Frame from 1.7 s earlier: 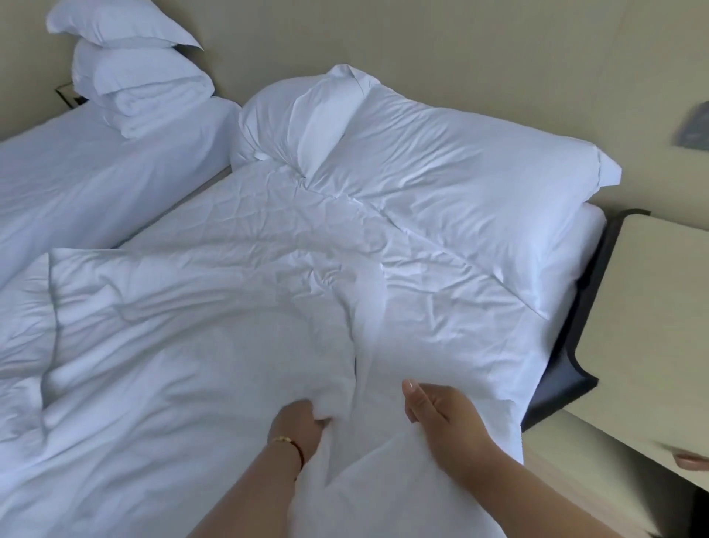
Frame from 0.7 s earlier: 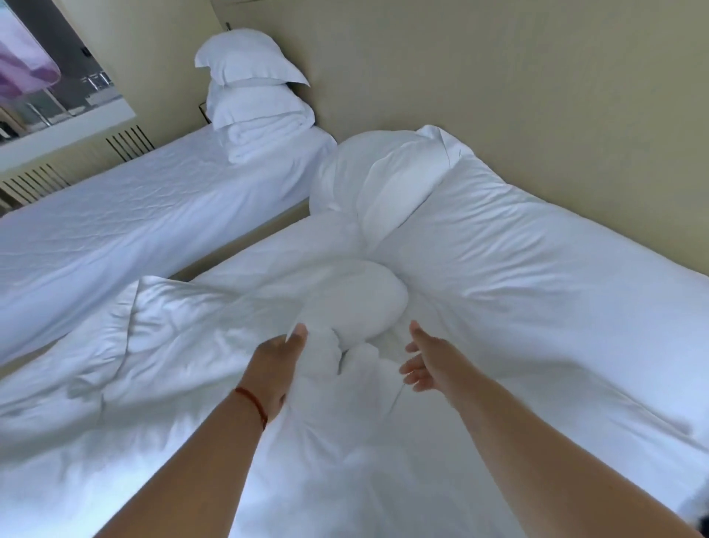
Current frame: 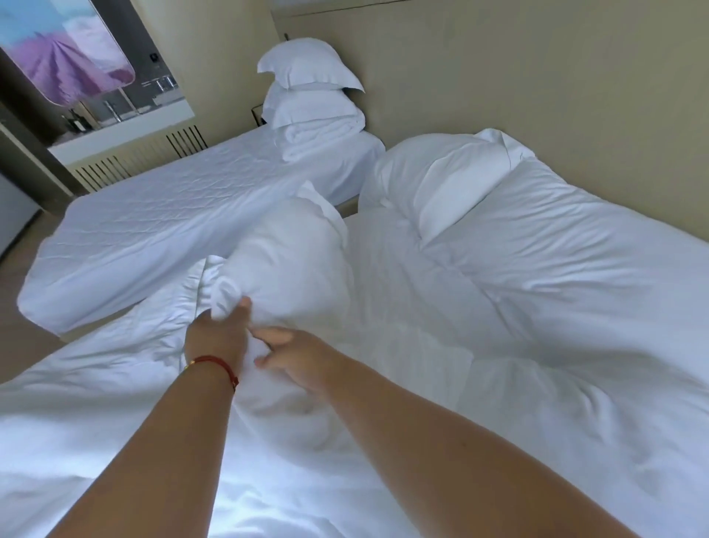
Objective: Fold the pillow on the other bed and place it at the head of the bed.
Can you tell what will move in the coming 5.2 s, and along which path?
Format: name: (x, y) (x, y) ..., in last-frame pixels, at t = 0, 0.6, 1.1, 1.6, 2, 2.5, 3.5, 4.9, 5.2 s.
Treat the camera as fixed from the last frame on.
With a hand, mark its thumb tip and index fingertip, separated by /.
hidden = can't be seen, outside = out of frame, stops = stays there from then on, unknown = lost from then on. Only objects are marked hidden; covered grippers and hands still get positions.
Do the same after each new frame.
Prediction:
white duvet: (299, 422) (303, 412) (410, 286) (455, 282) (399, 335) (385, 371) (499, 380) outside outside
left hand: (251, 292)/(239, 321) (232, 297)/(242, 334) (328, 105)/(320, 126) (447, 178)/(436, 173) (476, 424)/(465, 415) outside/(471, 515) (675, 424)/(667, 466) outside outside
right hand: (251, 364)/(235, 337) (383, 330)/(425, 325) (554, 138)/(547, 149) (561, 184)/(566, 175) (521, 340)/(540, 351) (526, 365)/(531, 379) outside outside outside

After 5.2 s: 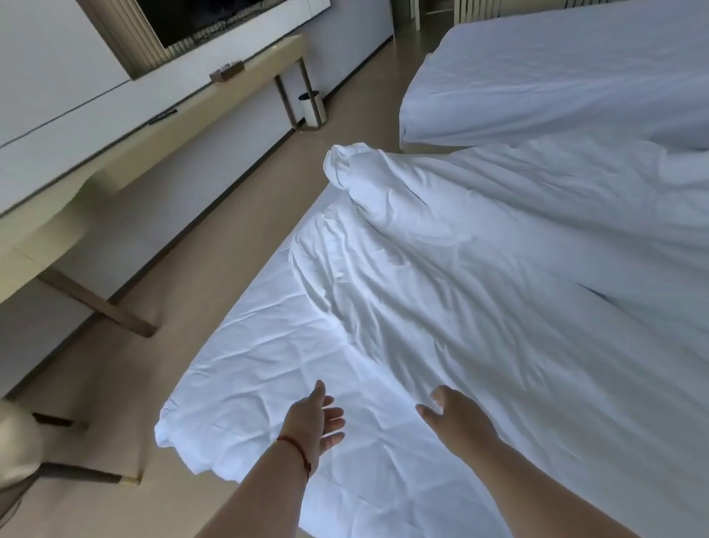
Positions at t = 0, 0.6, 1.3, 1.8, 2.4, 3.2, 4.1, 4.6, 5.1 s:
white duvet: (554, 300) (448, 281) (441, 307) (389, 360) (438, 319) (356, 306) (399, 265) stops
left hand: (322, 384)/(337, 405) (274, 304)/(284, 322) (247, 248)/(262, 249) (99, 400)/(104, 406) (207, 308)/(216, 323) (146, 361)/(139, 367) (123, 241)/(119, 245) (239, 167)/(240, 170) (326, 133)/(325, 138)
right hand: (418, 400)/(433, 388) (359, 327)/(368, 315) (312, 349)/(315, 377) (201, 482)/(239, 515) (304, 356)/(308, 385) (178, 367)/(195, 382) (185, 248)/(188, 261) (294, 212)/(291, 224) (361, 193)/(365, 218)

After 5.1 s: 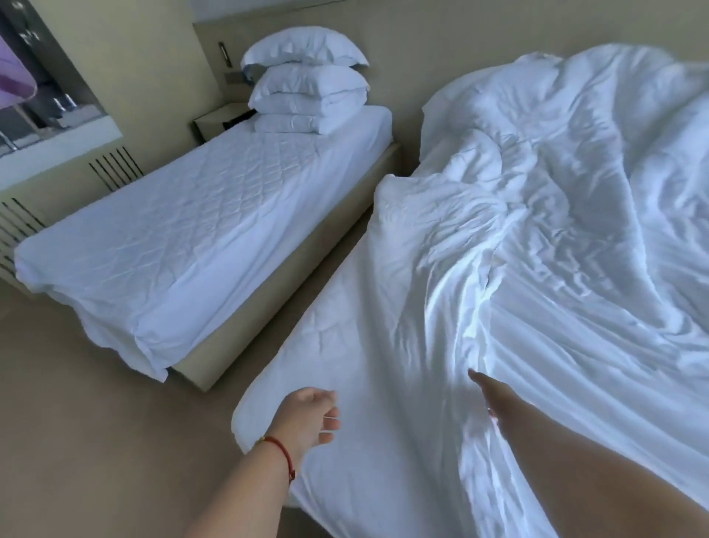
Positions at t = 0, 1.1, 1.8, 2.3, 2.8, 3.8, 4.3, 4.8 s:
white duvet: (565, 255) (464, 290) (489, 247) (396, 208) (308, 217) (366, 253) (525, 298) (551, 350)
left hand: (332, 391)/(336, 400) (312, 313)/(313, 320) (303, 308)/(290, 302) (264, 209)/(271, 232) (202, 225)/(207, 231) (203, 243)/(217, 242) (366, 306)/(379, 313) (335, 389)/(315, 376)
right hand: (464, 369)/(481, 385) (329, 344)/(332, 346) (375, 296)/(401, 304) (220, 239)/(226, 243) (147, 230)/(155, 232) (233, 219)/(245, 227) (461, 311)/(465, 310) (542, 501)/outside

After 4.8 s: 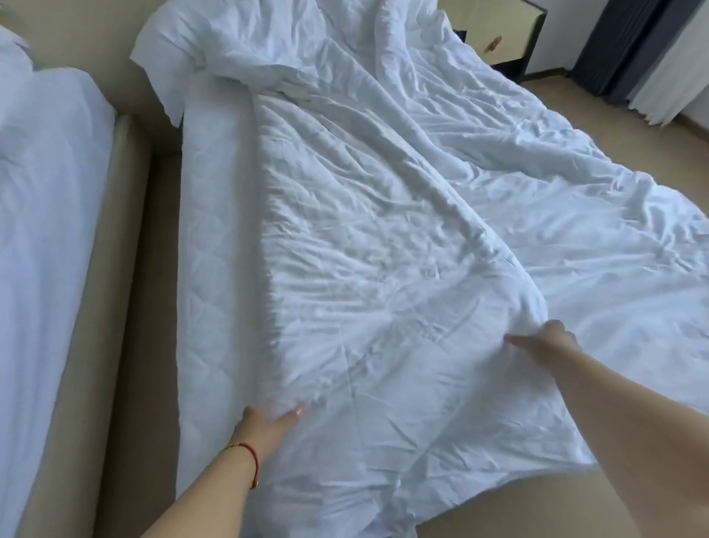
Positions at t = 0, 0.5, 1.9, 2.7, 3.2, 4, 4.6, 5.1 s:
white duvet: (432, 233) (438, 254) (439, 263) (441, 213) (441, 213) (507, 220) (516, 182) (430, 168)
left hand: (306, 404)/(264, 414) (262, 468)/(249, 478) (400, 448)/(391, 409) (426, 435)/(405, 461) (613, 306)/(582, 302) (695, 289)/(671, 273) (703, 230)/(694, 244) (503, 243)/(509, 259)
right hand: (504, 337)/(545, 337) (541, 380)/(572, 381) (446, 407)/(455, 364) (551, 444)/(561, 451) outside outside outside (648, 198)/(608, 155)

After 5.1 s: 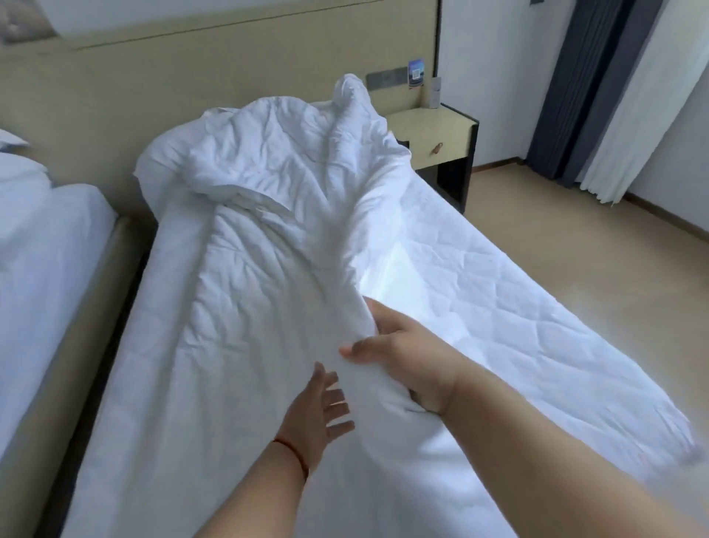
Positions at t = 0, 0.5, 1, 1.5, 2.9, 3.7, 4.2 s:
white duvet: (321, 277) (303, 322) (302, 338) (306, 320) (394, 232) stops
left hand: (332, 365)/(352, 376) (121, 514)/(154, 507) (157, 527)/(181, 519) outside outside outside/(3, 157) (117, 119)/(121, 124)
right hand: (346, 356)/(324, 315) (252, 474)/(278, 442) outside (340, 521)/(367, 527) outside (41, 157)/(37, 166) (161, 145)/(156, 152)

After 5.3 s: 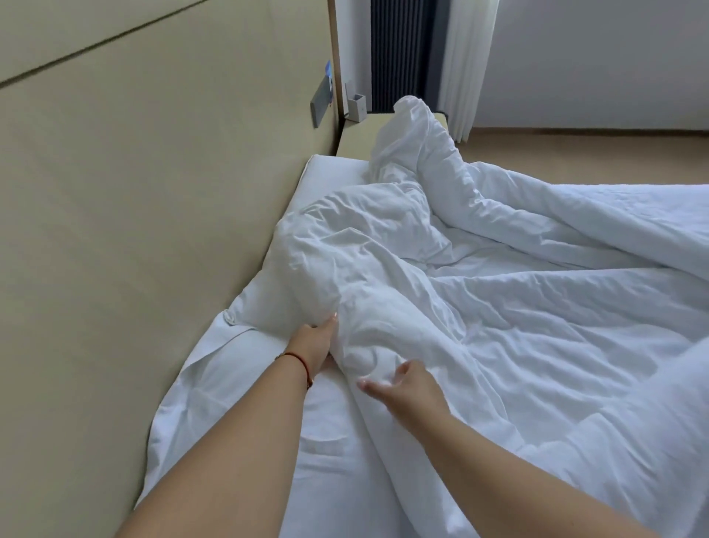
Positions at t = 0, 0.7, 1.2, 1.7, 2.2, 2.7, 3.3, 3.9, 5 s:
white duvet: (532, 333) (515, 289) (520, 287) (549, 278) (528, 281) (514, 288) (548, 367) (545, 326) (548, 305)
left hand: (336, 315)/(334, 335) (320, 236)/(324, 255) (351, 259)/(350, 270) (299, 254)/(308, 253) (317, 227)/(279, 227) (280, 244)/(269, 253) (140, 392)/(117, 435) (410, 303)/(385, 271) (438, 195)/(427, 157)
right hand: (364, 379)/(396, 382) (430, 211)/(437, 209) (514, 315)/(581, 346) (475, 245)/(471, 245) (431, 289)/(452, 291) (438, 314)/(451, 331) (364, 494)/(408, 525) (499, 350)/(507, 354) (517, 245)/(528, 219)

